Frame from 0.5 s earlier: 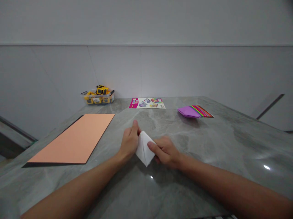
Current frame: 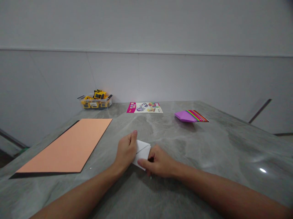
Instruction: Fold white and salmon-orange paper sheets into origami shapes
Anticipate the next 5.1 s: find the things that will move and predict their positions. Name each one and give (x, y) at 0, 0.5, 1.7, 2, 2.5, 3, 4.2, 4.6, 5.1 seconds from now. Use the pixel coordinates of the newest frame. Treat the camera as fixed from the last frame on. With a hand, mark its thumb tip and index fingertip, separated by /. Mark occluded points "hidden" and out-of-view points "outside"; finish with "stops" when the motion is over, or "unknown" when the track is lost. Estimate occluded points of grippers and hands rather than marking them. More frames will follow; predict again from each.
white origami paper boat: (142, 153) (143, 176) (145, 147) (146, 149) (144, 150) (144, 154) (141, 141) (144, 141) (145, 144)
left hand: (137, 132)/(135, 145) (149, 140)/(144, 158) (149, 144)/(150, 142) (148, 141)/(151, 142) (147, 141)/(149, 142) (145, 137)/(146, 139) (128, 125)/(128, 127) (138, 131)/(139, 131) (137, 145)/(146, 136)
right hand: (140, 160)/(148, 171) (145, 169)/(155, 191) (150, 140)/(147, 140) (150, 139)/(147, 141) (149, 141)/(149, 143) (152, 139)/(153, 142) (153, 136)/(150, 135) (155, 137)/(151, 135) (156, 137)/(151, 136)

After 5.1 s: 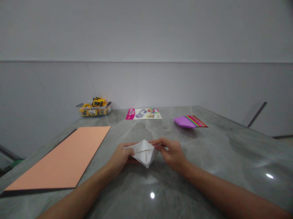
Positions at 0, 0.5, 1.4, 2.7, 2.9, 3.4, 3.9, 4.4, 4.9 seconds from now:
white origami paper boat: (144, 153) (147, 151) (148, 165) (151, 168) (148, 164) (145, 169) (145, 170) (146, 168) (146, 162)
left hand: (136, 154)/(145, 144) (135, 150)/(144, 144) (144, 185)/(157, 155) (158, 165)/(157, 167) (155, 159)/(155, 161) (151, 156)/(155, 167) (150, 153)/(151, 173) (150, 153)/(152, 167) (145, 150)/(145, 166)
right hand: (155, 146)/(150, 145) (159, 138)/(156, 140) (159, 141)/(150, 151) (158, 134)/(160, 146) (150, 144)/(153, 155) (149, 148)/(154, 162) (152, 144)/(160, 162) (151, 149)/(159, 166) (145, 161)/(155, 176)

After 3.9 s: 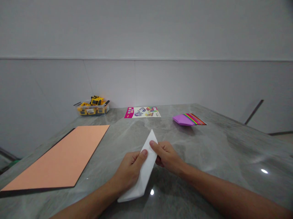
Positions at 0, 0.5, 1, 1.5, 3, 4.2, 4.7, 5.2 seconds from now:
white origami paper boat: (143, 168) (144, 166) (144, 160) (140, 154) (146, 154) (142, 181) (140, 146) (140, 148)
left hand: (149, 151)/(149, 171) (148, 152)/(151, 165) (143, 148)/(144, 164) (135, 142)/(134, 161) (141, 144)/(137, 161) (118, 132)/(115, 147) (138, 138)/(139, 140) (143, 146)/(143, 141)
right hand: (150, 142)/(159, 160) (149, 147)/(158, 164) (143, 160)/(153, 174) (138, 178)/(145, 192) (145, 160)/(150, 179) (141, 194)/(151, 206) (140, 158)/(144, 159) (147, 171)/(142, 170)

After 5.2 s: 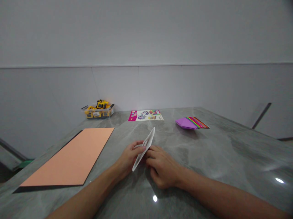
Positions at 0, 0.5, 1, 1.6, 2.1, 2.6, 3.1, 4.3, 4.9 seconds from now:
white origami paper boat: (144, 149) (147, 155) (144, 159) (140, 154) (134, 150) (128, 139) (156, 148) (167, 151) (165, 151)
stack of multicolored origami boats: (191, 123) (191, 123) (191, 123) (191, 123) (186, 124) (152, 143) (149, 160) (147, 158) (147, 159)
left hand: (147, 148)/(147, 143) (150, 150)/(155, 151) (148, 149)/(151, 161) (142, 144)/(148, 150) (132, 139)/(139, 140) (126, 135)/(130, 133) (147, 151)/(146, 137) (141, 146)/(132, 137) (140, 145)/(133, 137)
right hand: (151, 171)/(146, 171) (151, 154)/(152, 162) (151, 152)/(153, 158) (178, 124)/(179, 123) (191, 124)/(193, 122) (158, 148)/(156, 140) (159, 139)/(159, 147) (163, 140)/(164, 146) (161, 149)/(161, 147)

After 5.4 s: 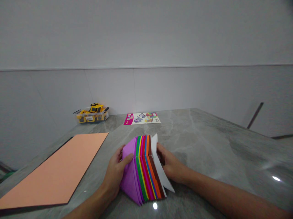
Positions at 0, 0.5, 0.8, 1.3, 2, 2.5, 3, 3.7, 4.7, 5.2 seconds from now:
white origami paper boat: (160, 165) (162, 166) (160, 169) (158, 170) (160, 173) (161, 175) (160, 177) (147, 141) (144, 136) (157, 127)
stack of multicolored origami boats: (141, 168) (141, 171) (143, 172) (141, 173) (141, 175) (142, 176) (143, 177) (136, 155) (146, 154) (155, 141)
left hand: (133, 151)/(130, 145) (130, 150)/(125, 140) (128, 153)/(124, 141) (128, 150)/(125, 139) (128, 153)/(126, 142) (131, 155)/(130, 143) (132, 158)/(131, 148) (128, 146)/(129, 140) (132, 148)/(136, 144) (134, 151)/(134, 146)
right hand: (149, 174)/(146, 146) (156, 180)/(144, 153) (154, 193)/(142, 157) (156, 177)/(143, 165) (156, 180)/(144, 167) (156, 183)/(145, 173) (152, 195)/(142, 180) (152, 150)/(144, 155) (154, 154)/(157, 129) (158, 156)/(156, 130)

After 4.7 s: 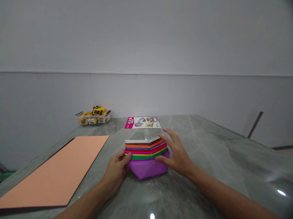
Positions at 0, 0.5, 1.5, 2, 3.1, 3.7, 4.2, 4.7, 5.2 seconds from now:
white origami paper boat: (146, 141) (158, 132) (187, 134) (187, 134) (187, 134) (187, 134) (187, 134) (188, 133) (196, 133)
stack of multicolored origami boats: (146, 158) (156, 146) (183, 143) (183, 143) (183, 143) (183, 143) (183, 143) (184, 142) (192, 141)
left hand: (134, 152)/(137, 148) (135, 155)/(135, 150) (134, 159)/(137, 157) (134, 159)/(136, 157) (133, 159)/(136, 157) (107, 152)/(97, 144) (97, 150)/(91, 154) (97, 152)/(89, 154) (92, 149)/(88, 153)
right hand: (155, 159)/(158, 134) (158, 161)/(157, 135) outside outside unknown

